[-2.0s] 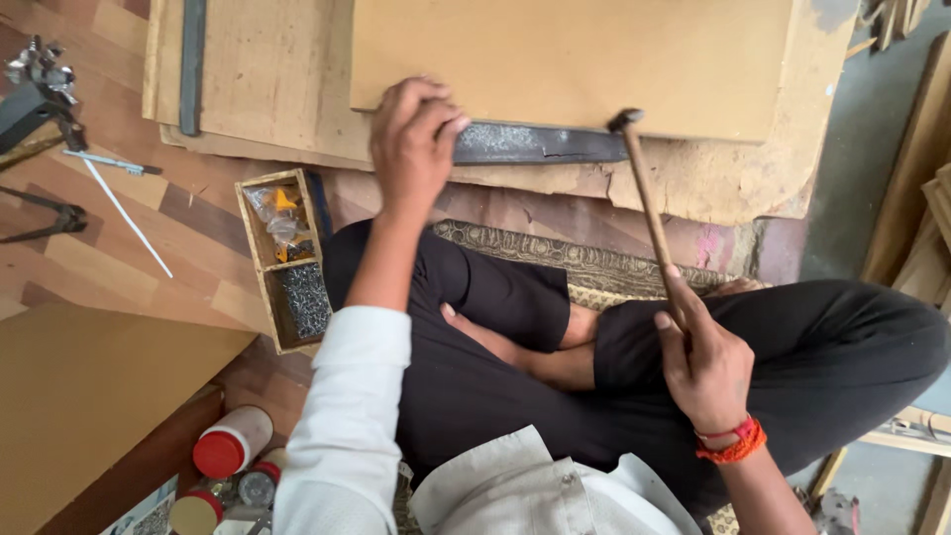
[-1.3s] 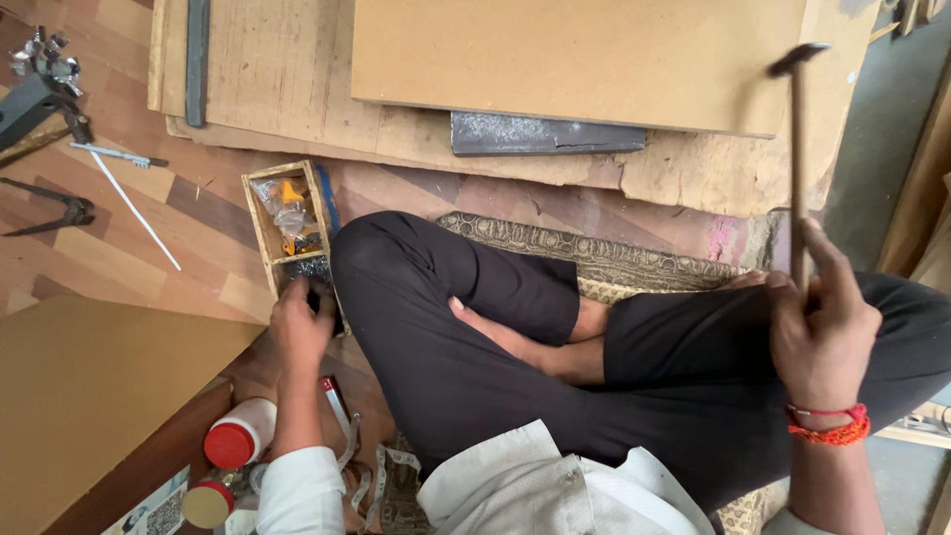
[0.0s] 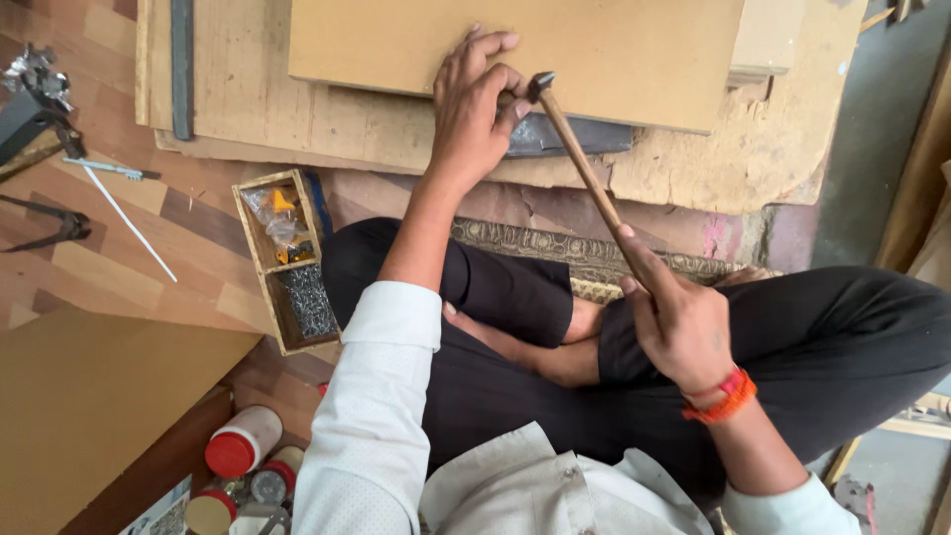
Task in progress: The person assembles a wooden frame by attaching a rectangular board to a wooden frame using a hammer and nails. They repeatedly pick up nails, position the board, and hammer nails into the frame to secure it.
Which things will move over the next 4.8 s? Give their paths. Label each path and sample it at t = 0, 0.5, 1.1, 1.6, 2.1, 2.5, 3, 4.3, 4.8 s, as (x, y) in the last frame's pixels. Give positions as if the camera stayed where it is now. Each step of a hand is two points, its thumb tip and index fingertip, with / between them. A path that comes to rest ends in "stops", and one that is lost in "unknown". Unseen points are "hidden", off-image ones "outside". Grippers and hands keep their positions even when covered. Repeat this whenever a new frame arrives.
small hammer with wooden handle: (590, 178) (687, 163) (644, 197) (717, 184) (648, 185) (633, 184) (629, 186) (585, 334) (577, 361)
tan rectangular board on frame: (520, 48) (510, 65) (489, 64) (489, 64) (489, 64) (489, 64) (473, 48) (458, 23) outside
left hand: (526, 105)/(515, 100) (497, 96)/(514, 61) (437, 153)/(431, 121) (327, 300)/(321, 281) (303, 295)/(299, 284) (461, 145)/(456, 141) (553, 106)/(538, 101) (525, 125)/(554, 109) (450, 145)/(418, 113)
right hand: (629, 289)/(631, 239) (662, 278)/(673, 261) (662, 295)/(677, 249) (715, 286)/(737, 237) (671, 286)/(683, 242) (653, 288)/(662, 240) (652, 291)/(658, 247) (616, 397)/(601, 363) (643, 83)/(657, 36)

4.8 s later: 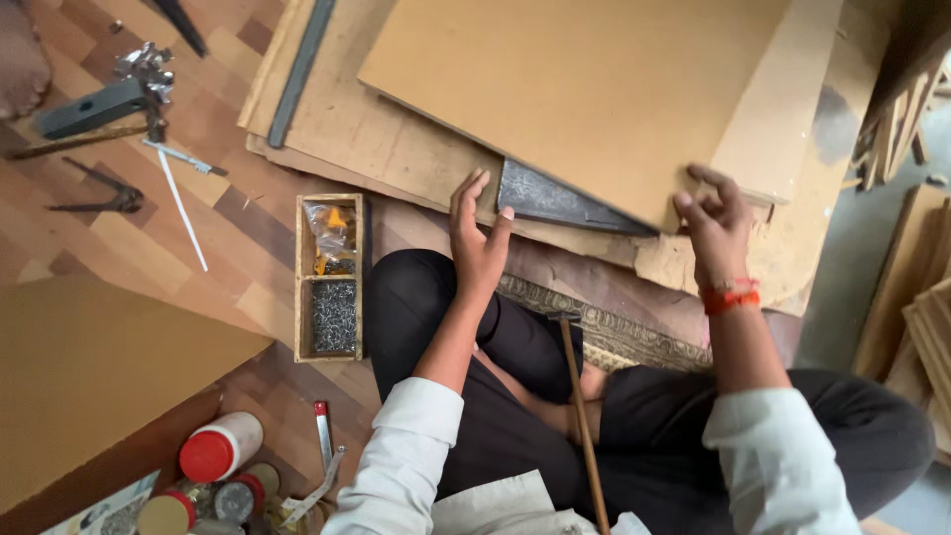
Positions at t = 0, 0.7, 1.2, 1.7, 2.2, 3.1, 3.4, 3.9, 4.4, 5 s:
small hammer with wooden handle: (582, 424) (582, 424) (582, 424) (582, 424) (582, 424) (582, 424) (621, 344) (639, 286) (649, 296) (664, 273)
tan rectangular board on frame: (572, 82) (641, 105) (593, 117) (545, 123) (539, 121) (514, 126) (512, 131) (509, 134) stops
left hand: (509, 205)/(488, 175) (403, 204)/(391, 178) (349, 319)/(347, 307) (345, 314)/(339, 315) (338, 318)/(338, 313) (589, 204)/(587, 196) (589, 202)/(586, 194) (584, 184)/(581, 172) (594, 208)/(592, 200) (596, 211)/(594, 204)
right hand: (674, 192)/(689, 160) (523, 269)/(524, 229) (680, 245)/(690, 232) (609, 237)/(623, 228) (606, 232)/(617, 226) (577, 367)/(609, 308) (612, 399)/(633, 343) (687, 355)/(651, 301) (673, 351)/(668, 307) (672, 332)/(683, 298)

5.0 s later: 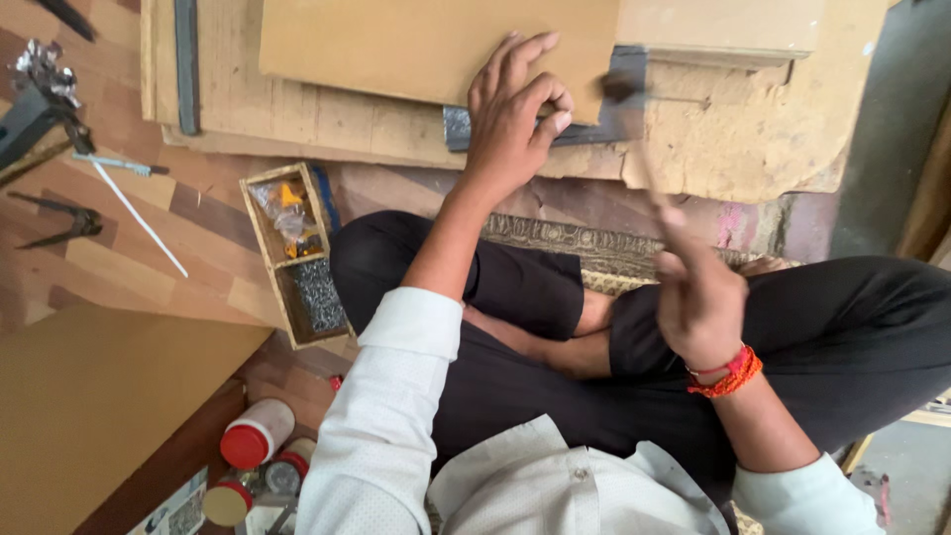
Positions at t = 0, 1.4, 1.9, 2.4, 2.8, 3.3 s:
small hammer with wooden handle: (649, 181) (628, 188) (643, 201) (595, 195) stops
tan rectangular board on frame: (438, 49) (446, 12) (608, 28) stops
left hand: (565, 117)/(559, 109) (314, 43)/(246, 14) (408, 168)/(393, 129) (332, 289)/(329, 282) (330, 283)/(326, 284) (387, 167)/(381, 158)
right hand: (667, 249)/(675, 208) (645, 252)/(645, 200) (657, 259)/(664, 213) (613, 254)/(618, 206) (612, 259)/(614, 211) (606, 269)/(622, 215)

